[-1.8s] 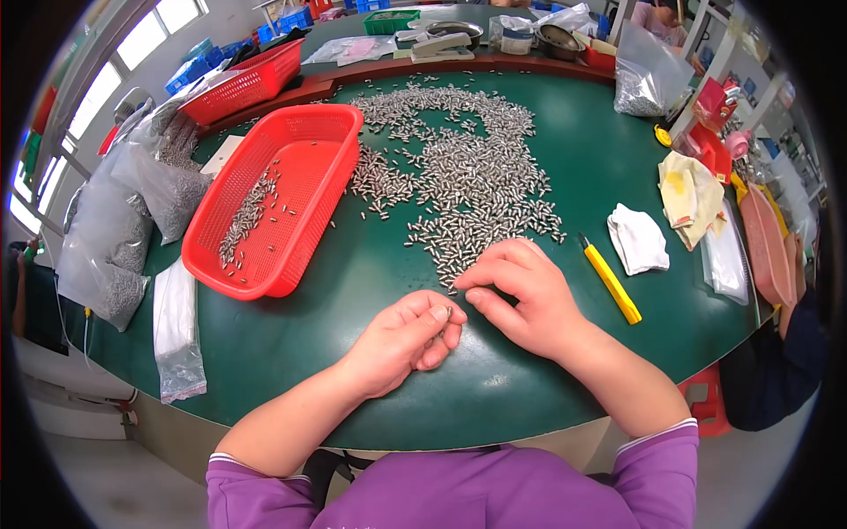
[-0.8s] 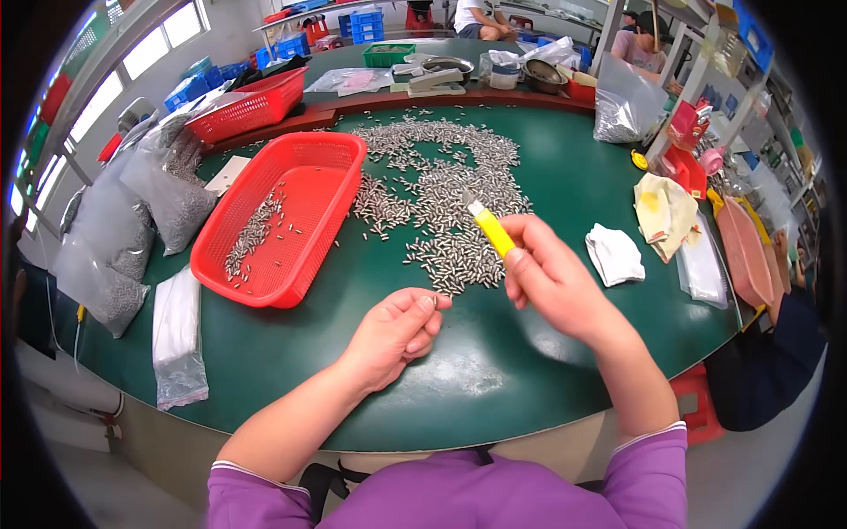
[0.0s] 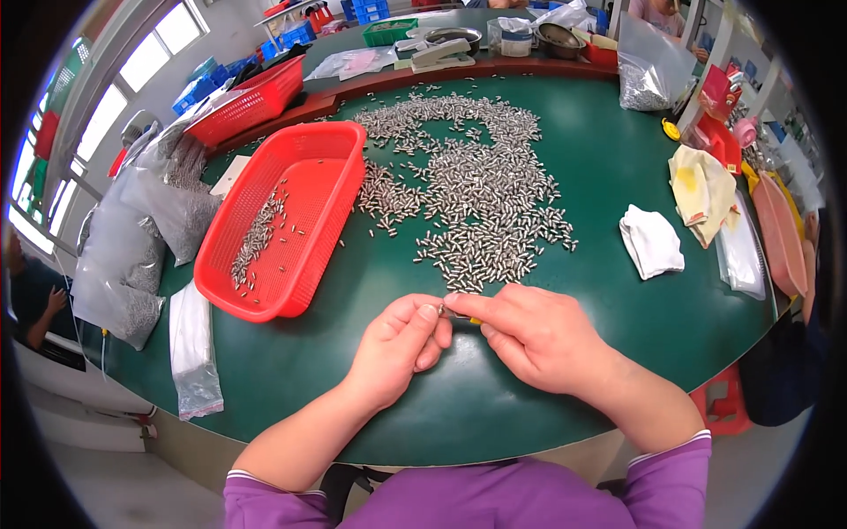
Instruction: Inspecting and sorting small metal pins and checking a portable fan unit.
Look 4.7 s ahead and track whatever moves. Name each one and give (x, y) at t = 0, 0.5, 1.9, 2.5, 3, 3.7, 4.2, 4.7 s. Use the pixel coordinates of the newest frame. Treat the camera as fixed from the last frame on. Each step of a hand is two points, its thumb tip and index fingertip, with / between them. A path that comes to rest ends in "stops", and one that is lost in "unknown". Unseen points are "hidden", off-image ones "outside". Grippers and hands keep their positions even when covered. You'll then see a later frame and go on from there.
yellow utility knife: (478, 320) (477, 322) (476, 324) (476, 321) (479, 314) (654, 187) (617, 207) (621, 202)
handful of small metal pins: (441, 311) (440, 312) (440, 314) (441, 314) (441, 313) (434, 322) (429, 329) (429, 333)
right hand: (496, 328)/(457, 301) (494, 328)/(454, 301) (494, 330)/(457, 303) (492, 331)/(456, 304) (489, 327)/(459, 297) (634, 178)/(646, 185) (612, 213)/(609, 201) (619, 211)/(631, 165)

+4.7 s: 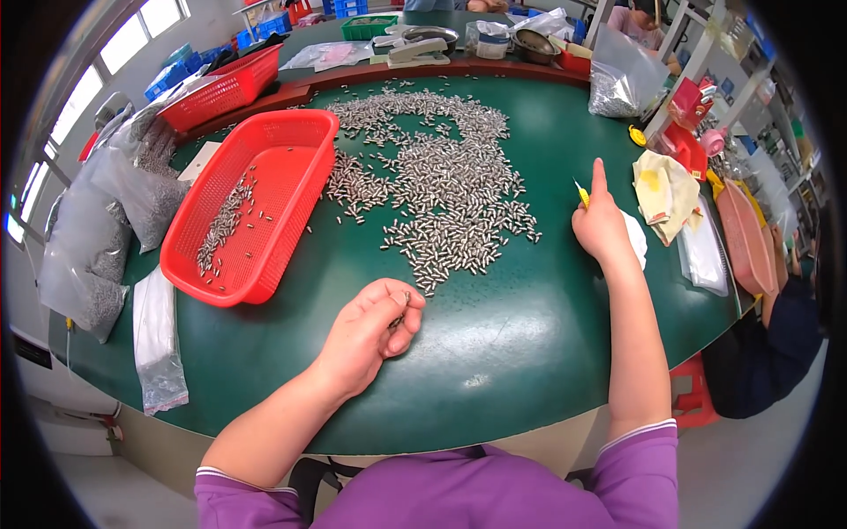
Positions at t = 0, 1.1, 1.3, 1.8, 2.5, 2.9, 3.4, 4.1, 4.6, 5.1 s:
yellow utility knife: (585, 200) (582, 234) stops
handful of small metal pins: (397, 319) (413, 322) (412, 321) (409, 320) (410, 325) (411, 328) (411, 326) (412, 322) (413, 331) (411, 330)
left hand: (402, 294)/(418, 301) (407, 309)/(426, 302) (411, 308)/(428, 304) (429, 326)/(435, 313) unknown
right hand: (583, 208)/(597, 166) (497, 275)/(498, 270) (498, 276)/(498, 269) (450, 323)/(440, 298) (476, 271)/(464, 249) (480, 277)/(476, 265) (473, 282)/(471, 271) (446, 320)/(434, 308) (487, 271)/(482, 262) (485, 280)/(485, 272)

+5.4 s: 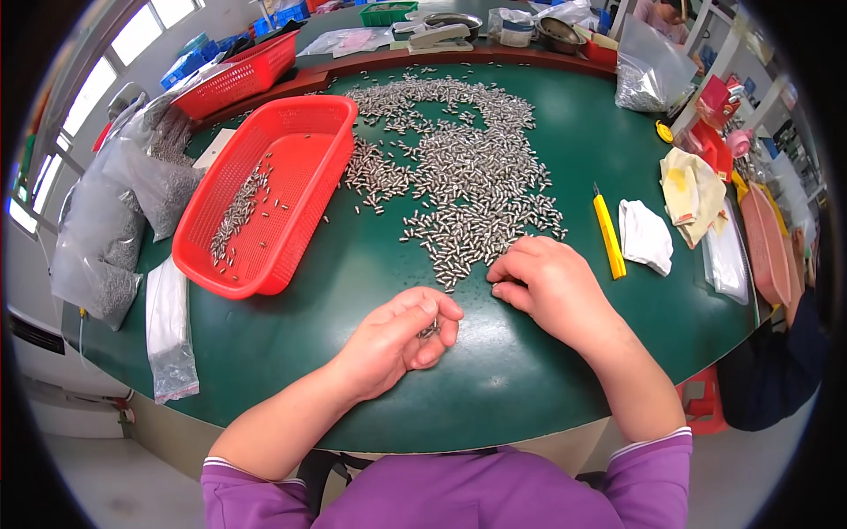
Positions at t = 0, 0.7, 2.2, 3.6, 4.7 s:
left hand: (430, 298)/(458, 313) (452, 324)/(460, 320) (452, 321)/(455, 316) (423, 311)/(449, 306) (434, 304)/(453, 320)
right hand: (502, 291)/(505, 279) (465, 318)/(457, 309) (466, 323)/(444, 289) (482, 297)/(483, 286) (524, 254)/(520, 242)

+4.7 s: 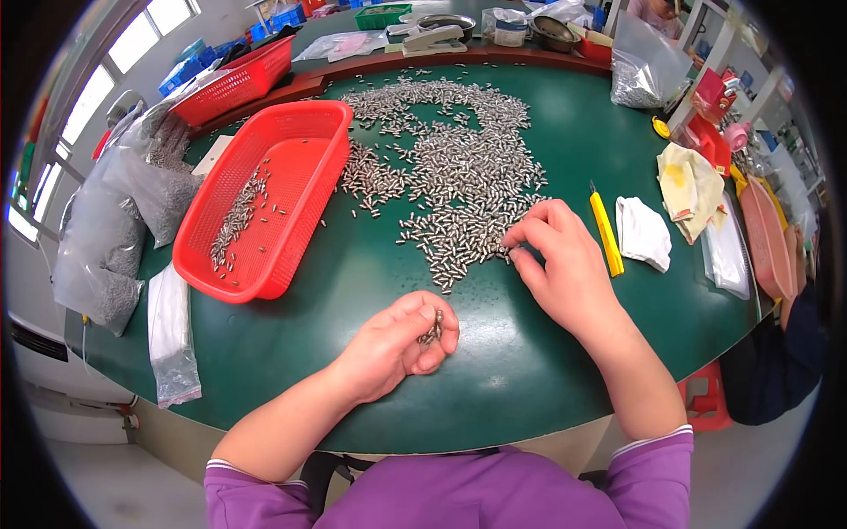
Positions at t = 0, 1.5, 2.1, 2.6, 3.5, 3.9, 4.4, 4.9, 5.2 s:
left hand: (431, 305)/(451, 321) (441, 314)/(453, 324) (426, 300)/(453, 318) (449, 325)/(455, 321) (430, 306)/(452, 323) (427, 302)/(452, 319) (446, 323)/(453, 314) (445, 316)/(454, 321) (437, 309)/(454, 321)
right hand: (521, 254)/(517, 242) (500, 264)/(496, 252) (525, 263)/(525, 255) (466, 319)/(464, 308) (532, 237)/(532, 230) (521, 263)/(523, 258) (468, 320)/(461, 302) (488, 275)/(479, 251) (532, 234)/(529, 224)

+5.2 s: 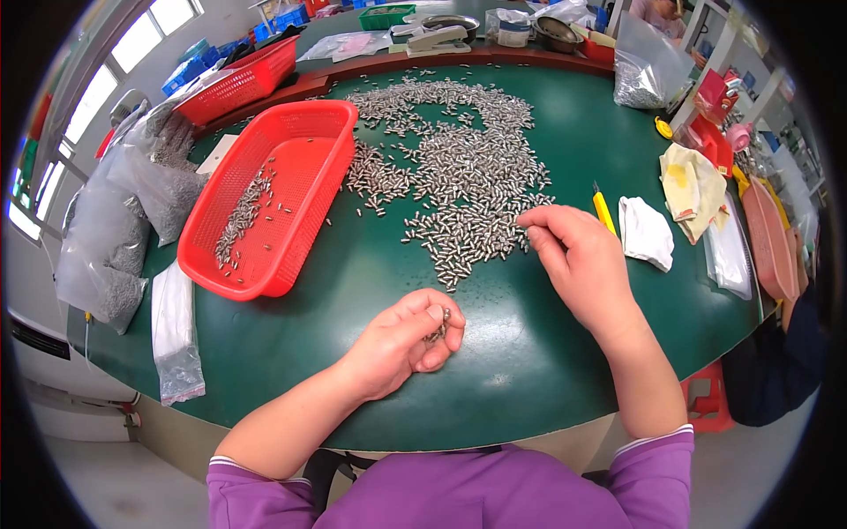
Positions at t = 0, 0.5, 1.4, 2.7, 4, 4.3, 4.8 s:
right hand: (534, 233)/(531, 223) (535, 256)/(538, 249) (466, 316)/(463, 308) (514, 267)/(516, 259) (522, 245)/(521, 239) (529, 259)/(533, 252) (471, 318)/(472, 304)

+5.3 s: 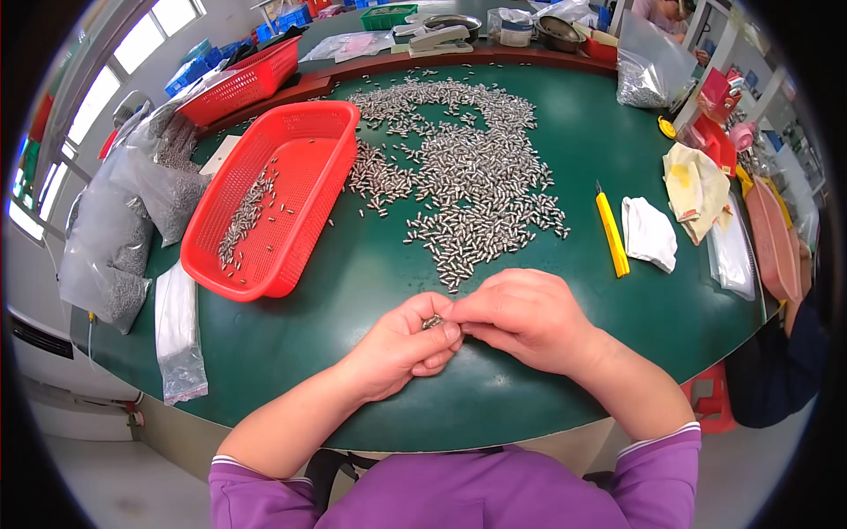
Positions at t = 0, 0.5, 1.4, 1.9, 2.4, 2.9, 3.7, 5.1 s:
left hand: (455, 325)/(461, 321) (439, 302)/(459, 318) (450, 318)/(459, 312) (454, 319)/(461, 320) (438, 305)/(462, 321) (435, 301)/(455, 318) (454, 320)/(461, 319) (431, 297)/(456, 319)
right hand: (466, 328)/(456, 314) (537, 234)/(536, 224) (481, 316)/(473, 306) (468, 324)/(454, 305) (544, 240)/(538, 227) (516, 261)/(522, 252) (471, 317)/(459, 297) (524, 258)/(523, 252)

